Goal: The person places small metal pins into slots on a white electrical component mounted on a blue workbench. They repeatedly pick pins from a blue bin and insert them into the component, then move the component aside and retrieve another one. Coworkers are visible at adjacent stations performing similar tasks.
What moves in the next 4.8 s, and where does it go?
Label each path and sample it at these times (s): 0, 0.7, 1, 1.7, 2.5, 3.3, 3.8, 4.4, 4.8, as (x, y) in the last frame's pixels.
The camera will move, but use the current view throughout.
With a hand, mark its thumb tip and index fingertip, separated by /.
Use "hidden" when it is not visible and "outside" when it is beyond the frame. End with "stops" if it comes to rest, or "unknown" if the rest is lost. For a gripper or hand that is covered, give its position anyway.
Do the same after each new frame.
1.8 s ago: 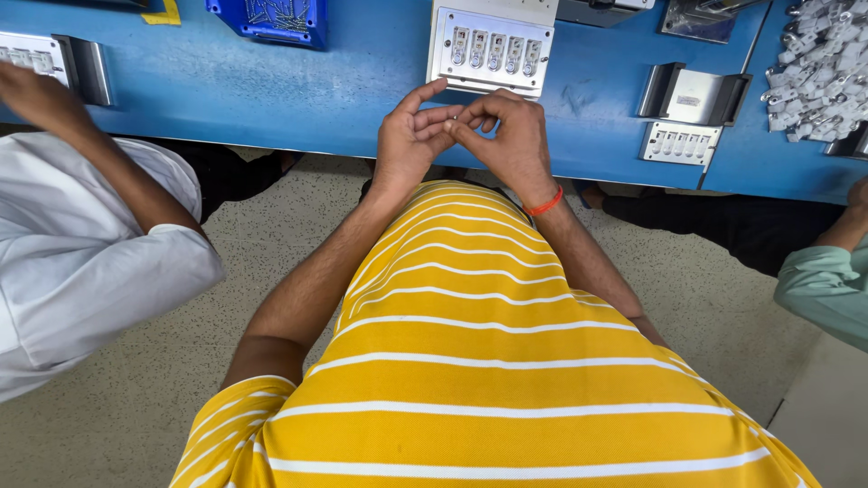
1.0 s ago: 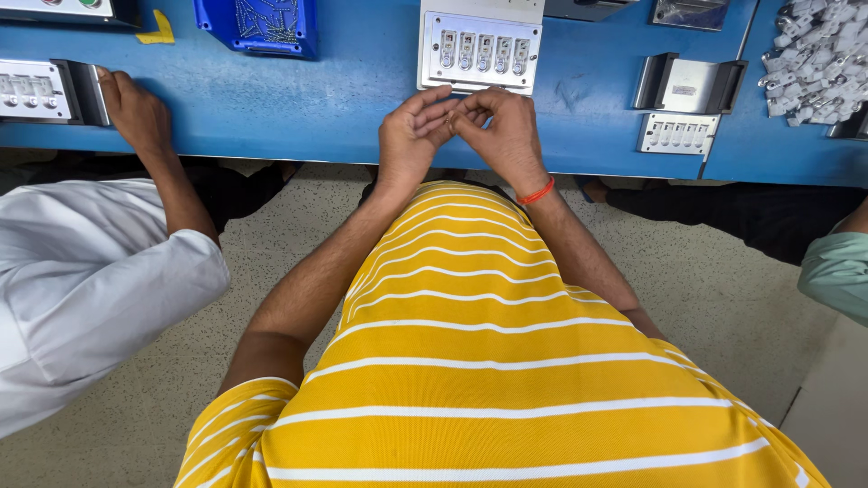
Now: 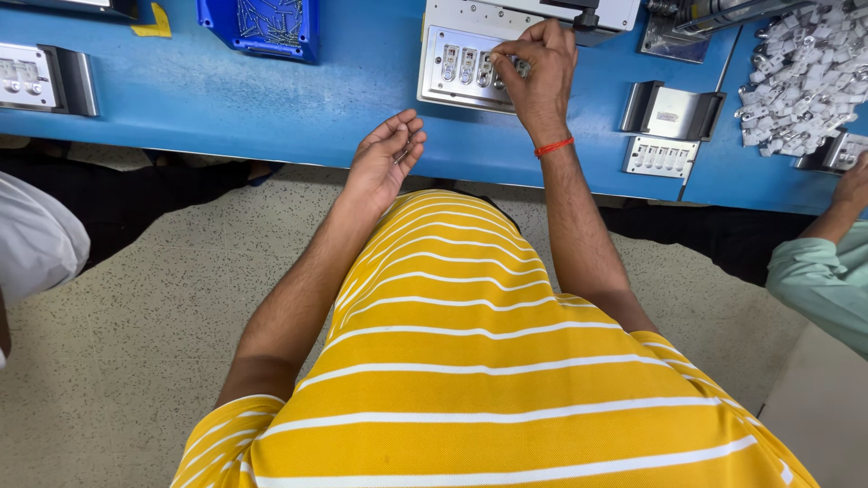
few small metal pins: (406, 130) (416, 134) (420, 133) (433, 115) (387, 136) (415, 126) (430, 123) (452, 60) hidden
left hand: (404, 128)/(413, 115) (409, 129)/(420, 118) (413, 127)/(422, 119) (422, 114)/(436, 110) (394, 128)/(400, 128) (410, 127)/(418, 116) (423, 121)/(431, 111) (394, 117)/(401, 107) (393, 117)/(401, 106)
right hand: (491, 60)/(498, 50) (490, 62)/(497, 52) (484, 60)/(495, 49) (451, 113)/(454, 105) (471, 55)/(475, 45) (444, 101)/(446, 82) (434, 134)/(435, 119) (456, 58)/(457, 48) (456, 88)/(469, 28)

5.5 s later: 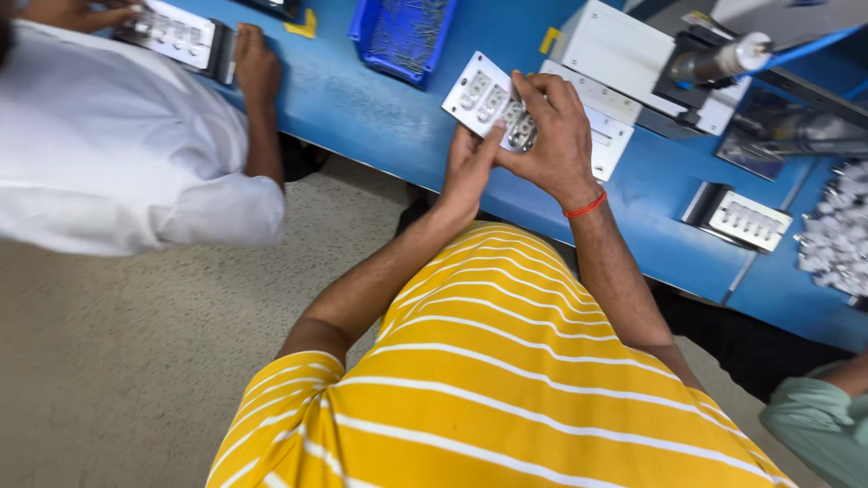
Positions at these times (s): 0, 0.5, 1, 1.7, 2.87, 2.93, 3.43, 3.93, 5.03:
five-slot metal fixture plate with components: (500, 108) (420, 23) (418, 12) outside stops
five-slot metal fixture plate with components: (749, 221) (749, 221) (749, 221) (764, 246) (572, 151) (571, 151) (588, 152) (584, 138) (584, 138)
left hand: (500, 128)/(498, 108) (414, 30)/(417, 22) (410, 15)/(417, 12) (387, 42)/(393, 49) (517, 144)/(508, 135) (519, 144)/(509, 136) (507, 156)/(503, 147) (447, 201)/(440, 191) (414, 37)/outside
right hand: (495, 144)/(517, 75) (519, 183)/(528, 156) (551, 225)/(560, 204) (704, 259)/(761, 210) (548, 174)/(570, 118) (547, 174)/(571, 116) (594, 170)/(641, 133) (714, 44)/(712, 36) (549, 230)/(595, 198)

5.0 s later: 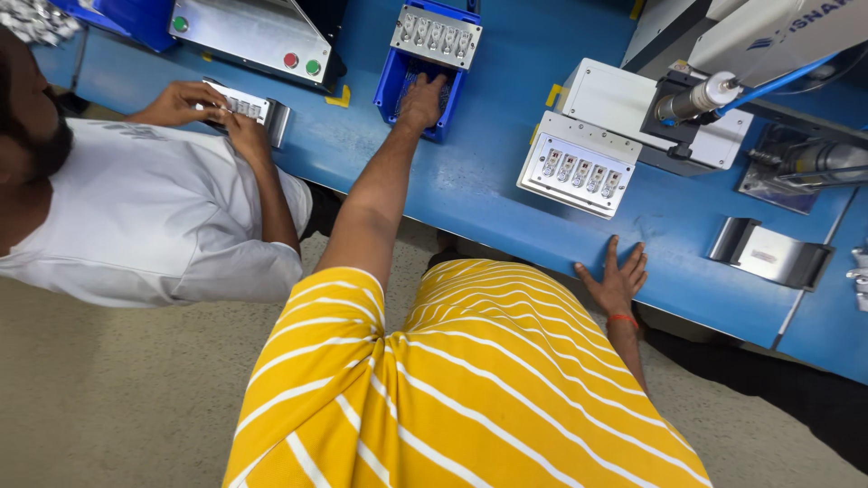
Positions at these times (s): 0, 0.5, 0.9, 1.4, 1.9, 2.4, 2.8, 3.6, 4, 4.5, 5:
left hand: (436, 107)/(442, 75) (443, 86)/(444, 77) (419, 78)/(432, 76) (427, 92)/(432, 85) (422, 80)/(428, 82) (426, 79)/(432, 78) (423, 84)/(427, 77) (433, 88)/(428, 78) (435, 92)/(430, 78) (433, 84)/(424, 80) (428, 83)/(421, 79)

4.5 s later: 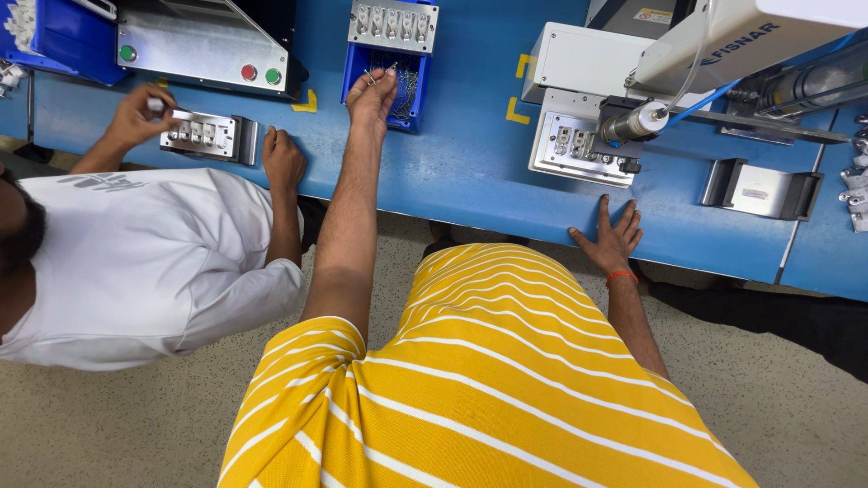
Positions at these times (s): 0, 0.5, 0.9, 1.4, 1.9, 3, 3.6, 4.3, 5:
handful of small metal pins: (378, 79) (378, 80) (386, 95) (398, 101) (397, 94) (382, 72) (521, 190) (589, 241) (604, 237)
left hand: (391, 74)/(382, 71) (387, 73)/(379, 70) (377, 72)/(384, 71) (388, 86)/(400, 78) (393, 81)/(396, 73) (386, 69)/(387, 62) (524, 190)/(536, 177) (594, 245)/(604, 224) (611, 239)/(611, 216)
right hand: (567, 233)/(606, 195) (567, 234)/(605, 196) (567, 234)/(606, 197) (567, 234)/(605, 198) (568, 235)/(606, 200) (575, 238)/(614, 202) (554, 223)/(562, 212) (615, 236)/(612, 227) (627, 229)/(627, 220)

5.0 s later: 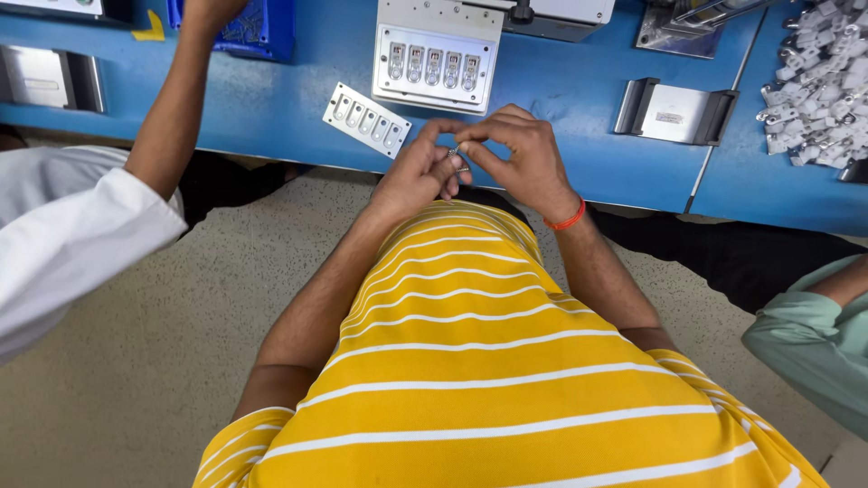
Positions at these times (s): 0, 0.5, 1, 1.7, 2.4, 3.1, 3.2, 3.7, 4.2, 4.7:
handful of small metal pins: (454, 157) (452, 126) (423, 123) (424, 120) (435, 128) (420, 110) (417, 112) (423, 119) (420, 126) (404, 122)
left hand: (459, 158)/(462, 131) (455, 125)/(456, 114) (431, 128)/(439, 113) (432, 120)/(437, 112) (439, 129)/(448, 114) (425, 103)/(438, 94) (426, 107)/(437, 98) (423, 109)/(434, 99) (421, 106)/(442, 98) (412, 124)/(422, 116)
right hand: (463, 147)/(463, 135) (513, 91)/(518, 85) (514, 61)/(520, 60) (515, 64)/(526, 66) (465, 118)/(470, 103) (500, 64)/(504, 57) (498, 61)/(502, 56) (441, 115)/(448, 93) (467, 78)/(470, 68) (465, 61)/(470, 52)

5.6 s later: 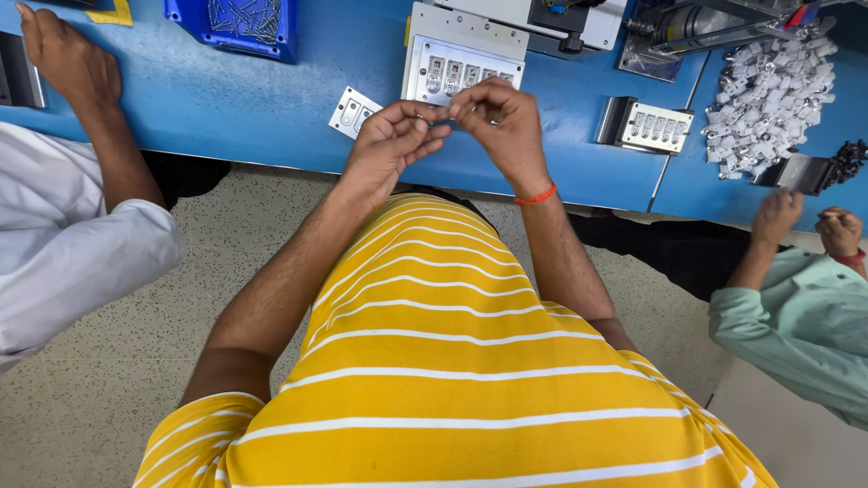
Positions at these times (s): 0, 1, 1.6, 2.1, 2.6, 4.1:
five-slot metal fixture plate with components: (469, 80) (469, 80) (469, 80) (469, 70) (460, 69) outside
handful of small metal pins: (423, 121) (424, 122) (438, 65) hidden hidden hidden
left hand: (425, 123)/(432, 119) (421, 121)/(430, 124) (388, 118)/(398, 111) (387, 118)/(396, 113) (411, 125)/(407, 102) outside
right hand: (452, 110)/(452, 102) (431, 130)/(429, 112) (439, 67)/(443, 58) (458, 112)/(470, 32) (456, 102)/(460, 32) (409, 160)/(404, 132)

